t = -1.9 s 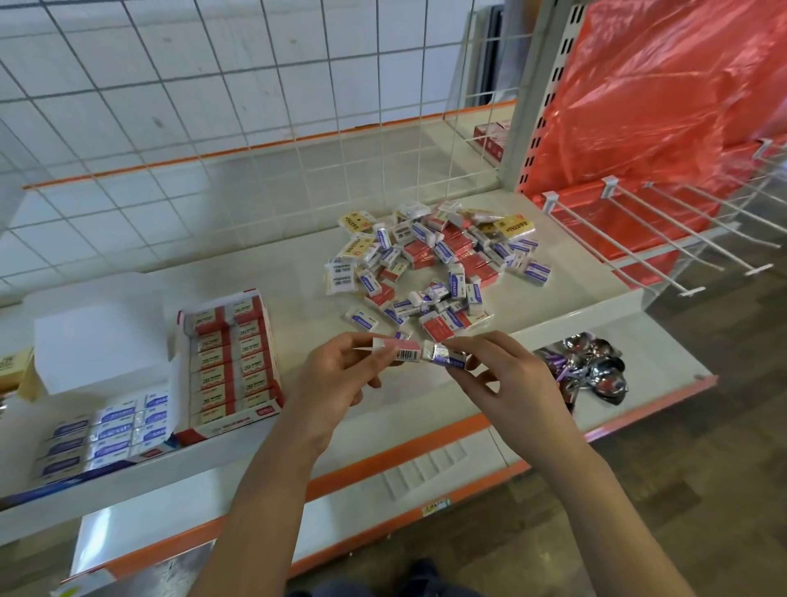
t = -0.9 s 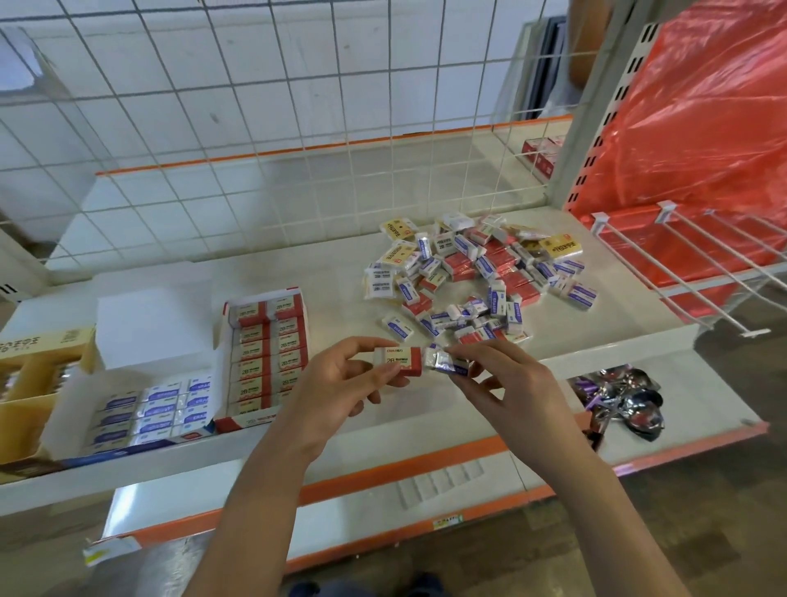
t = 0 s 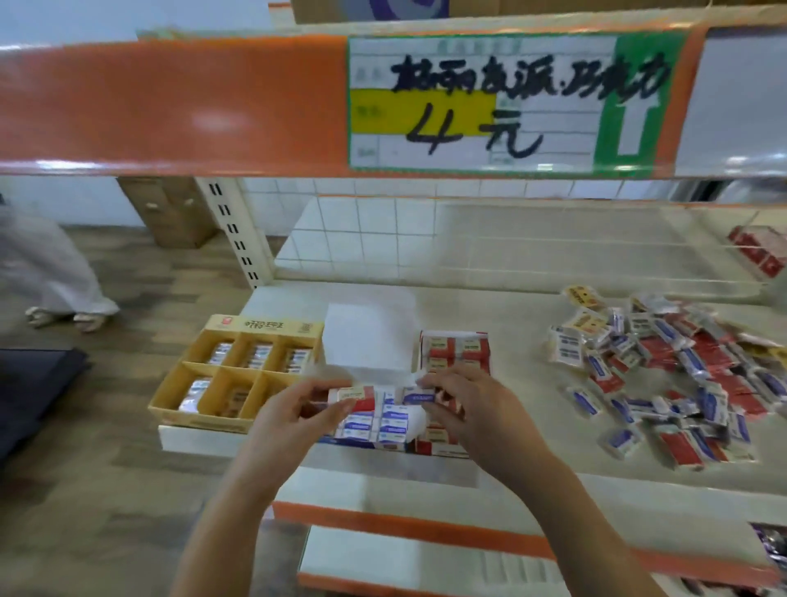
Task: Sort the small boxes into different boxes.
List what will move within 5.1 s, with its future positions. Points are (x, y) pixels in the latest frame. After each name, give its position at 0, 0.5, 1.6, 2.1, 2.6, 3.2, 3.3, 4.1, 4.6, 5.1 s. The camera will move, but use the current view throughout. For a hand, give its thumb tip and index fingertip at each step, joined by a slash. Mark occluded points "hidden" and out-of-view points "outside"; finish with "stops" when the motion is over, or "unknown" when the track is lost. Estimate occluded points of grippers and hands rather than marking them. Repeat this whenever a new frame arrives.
red and white eraser: (352, 398) (292, 385) (269, 375) (278, 376) (376, 359) (463, 350) (467, 353) (460, 362) (448, 363) (437, 364)
blue and white eraser: (416, 395) (349, 378) (341, 376) hidden hidden hidden hidden hidden hidden hidden
left hand: (351, 399)/(354, 385) (281, 384)/(283, 368) (255, 373)/(263, 356) (269, 378)/(271, 357) (373, 357)/(373, 339) (473, 350)/(466, 328) (477, 351)/(470, 329) (478, 357)/(473, 336) (496, 348)/(491, 331) (625, 407)/(622, 386)
right hand: (420, 394)/(412, 373) (354, 376)/(349, 358) (339, 377)/(339, 366) (332, 370)/(332, 361) (444, 363)/(441, 355) (486, 364)/(490, 374) (488, 365)/(490, 378) (492, 367)/(492, 373) (507, 376)/(513, 364) (665, 442)/(676, 439)

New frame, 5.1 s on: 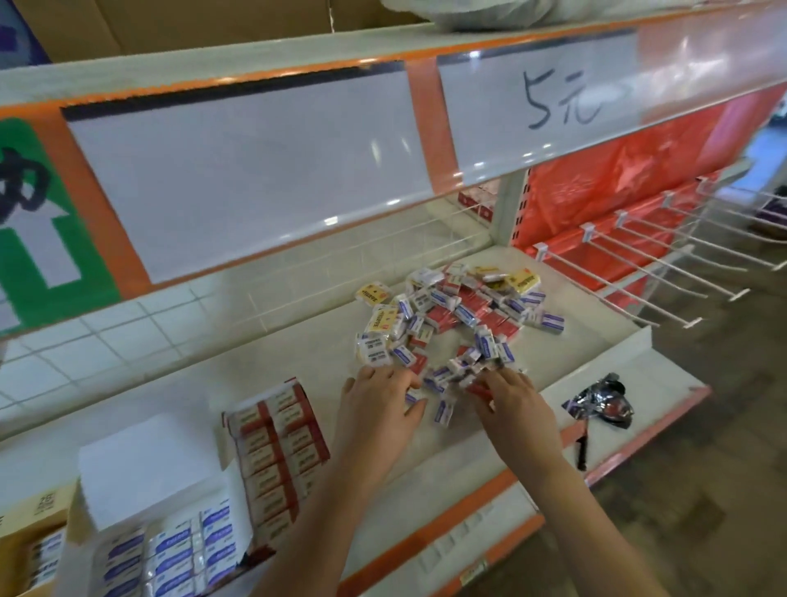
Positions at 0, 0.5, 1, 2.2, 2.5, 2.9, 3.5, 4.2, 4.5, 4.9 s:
blue and white eraser: (444, 411) (444, 407) (445, 413) (412, 431) (373, 454) (319, 483) (222, 495) (164, 502) (179, 505) (159, 498)
red and white eraser: (478, 389) (472, 392) (479, 391) (468, 423) (425, 457) (369, 476) (277, 455) (250, 431) (258, 430) (256, 433)
left hand: (428, 388)/(421, 368) (456, 395)/(439, 382) (463, 409)/(450, 388) (398, 415)/(404, 411) (354, 441)/(361, 442) (297, 475)/(306, 471) (192, 493)/(207, 489) (132, 495)/(146, 495) (152, 492)/(155, 487) (124, 500)/(124, 485)
right hand: (470, 394)/(476, 387) (467, 394)/(477, 384) (478, 389)/(485, 377) (483, 399)/(477, 437) (432, 430)/(419, 452) (375, 459)/(365, 467) (289, 464)/(275, 435) (247, 436)/(247, 417) (254, 432)/(248, 408) (255, 431)/(247, 404)

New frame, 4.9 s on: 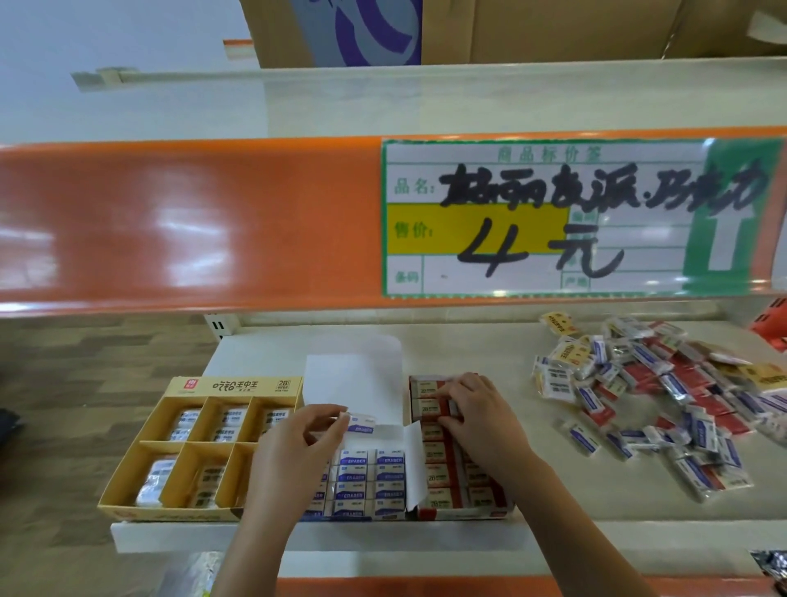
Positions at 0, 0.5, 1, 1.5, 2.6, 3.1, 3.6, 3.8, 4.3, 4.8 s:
blue and white eraser: (360, 425) (369, 434) (384, 443) (389, 443) hidden hidden hidden hidden hidden hidden
red and white eraser: hidden hidden hidden hidden hidden hidden hidden hidden (656, 385) (735, 455)
red and white eraser: hidden hidden hidden hidden hidden hidden hidden hidden (762, 445) outside
left hand: (343, 413)/(342, 401) (354, 416)/(351, 401) (367, 422)/(355, 421) (375, 425)/(368, 425) (532, 365)/(516, 360) (661, 387)/(640, 383) (655, 382)/(633, 360) (649, 380)/(628, 357) (669, 387)/(652, 361) (743, 475)/(752, 441)
right hand: (436, 406)/(432, 380) (417, 417)/(417, 411) (410, 433)/(416, 436) (411, 435)/(418, 439) (572, 390)/(573, 368) (756, 441)/(748, 418) (737, 432)/(721, 404) (727, 431)/(715, 398) (750, 439)/(749, 418) outside

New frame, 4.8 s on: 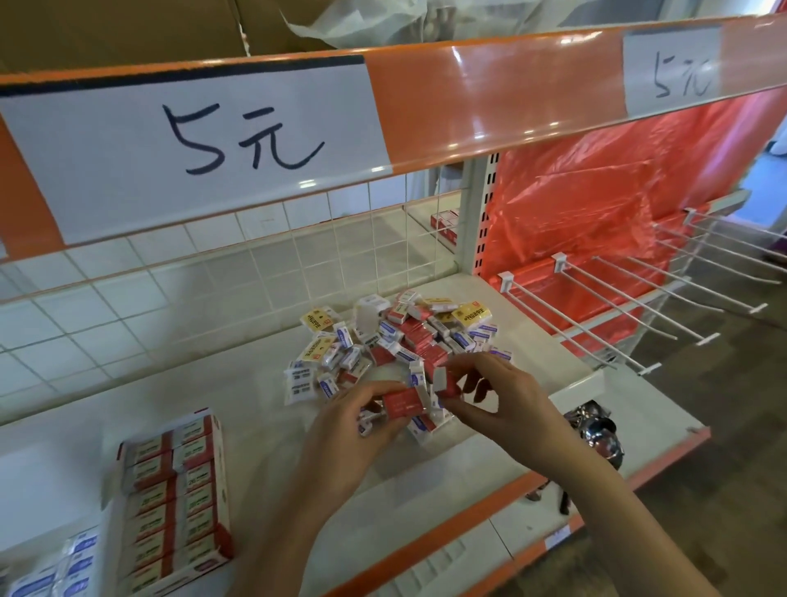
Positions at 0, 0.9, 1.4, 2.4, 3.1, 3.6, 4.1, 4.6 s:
red and white eraser: (401, 402) (387, 459) (373, 465) (363, 490) (360, 496) (248, 511) (95, 552) (10, 594)
red and white eraser: (446, 382) (449, 436) (440, 449) (443, 472) (420, 476) (319, 464) (180, 480) (140, 487)
left hand: (410, 418)/(410, 385) (403, 468)/(387, 407) (354, 438)/(377, 470) (380, 507)/(386, 481) (366, 518)/(374, 486) (249, 517)/(246, 506) (95, 556)/(91, 538) outside/(6, 573)
right hand: (439, 399)/(436, 368) (449, 455)/(446, 411) (450, 480)/(441, 428) (454, 504)/(441, 447) (430, 508)/(419, 452) (327, 490)/(324, 448) (188, 489)/(178, 459) (131, 495)/(133, 460)

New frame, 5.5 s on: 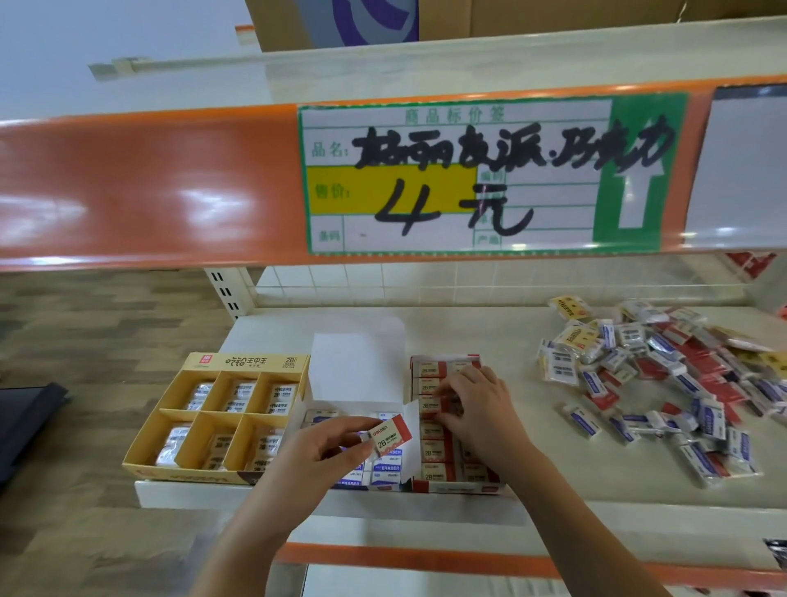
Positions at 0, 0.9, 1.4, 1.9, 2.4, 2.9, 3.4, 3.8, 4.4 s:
red and white eraser: (387, 434) (463, 393) (469, 403) stops
blue and white eraser: (583, 421) (583, 421) (583, 421) (583, 421) (583, 421) (583, 421) (627, 419) (628, 417) (644, 419)
blue and white eraser: (739, 446) (739, 446) (739, 446) (739, 446) (739, 446) (739, 446) (742, 447) (737, 448) (727, 461)
left hand: (371, 439)/(383, 420) (462, 392)/(459, 379) (471, 410)/(468, 380) (471, 405)/(471, 380) (479, 397)/(478, 378) (580, 398)/(574, 384) (663, 420)/(650, 407) (666, 425)/(660, 399) (671, 429)/(660, 409)
right hand: (431, 401)/(432, 379) (496, 423)/(497, 404) (494, 431)/(497, 415) (495, 432)/(495, 416) (498, 432)/(497, 415) (635, 447)/(624, 425) (756, 454)/(742, 434) (737, 461)/(722, 437) (727, 469)/(718, 445)

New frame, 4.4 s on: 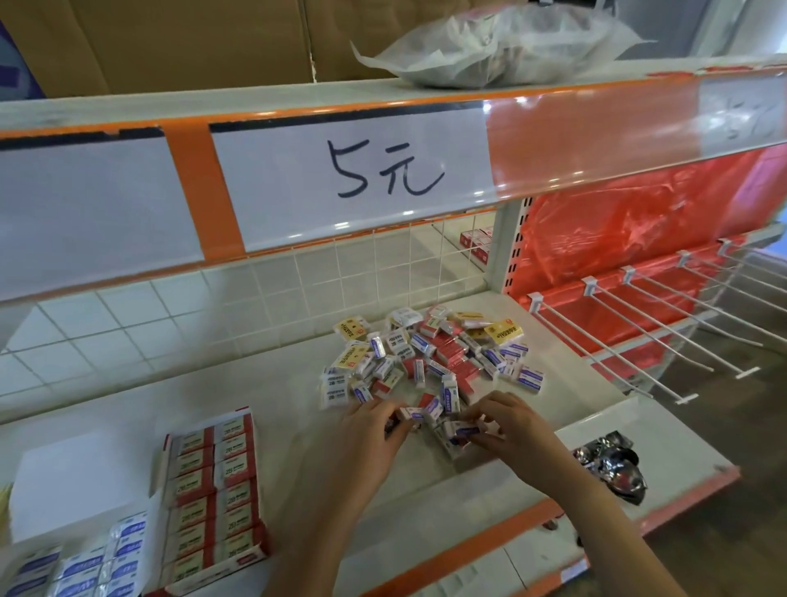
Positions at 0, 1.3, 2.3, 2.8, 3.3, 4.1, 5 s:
blue and white eraser: (409, 415) (163, 549) outside outside outside outside outside
blue and white eraser: (464, 430) (207, 515) (61, 553) (72, 548) (72, 548) (76, 545) (64, 546)
left hand: (417, 419)/(412, 402) (128, 592)/(104, 583) outside outside outside outside outside
right hand: (465, 436)/(458, 418) (220, 529)/(219, 500) (65, 545)/(72, 517) (85, 538)/(85, 516) (100, 540)/(95, 532) (108, 539)/(104, 540) (77, 529)/(90, 517)

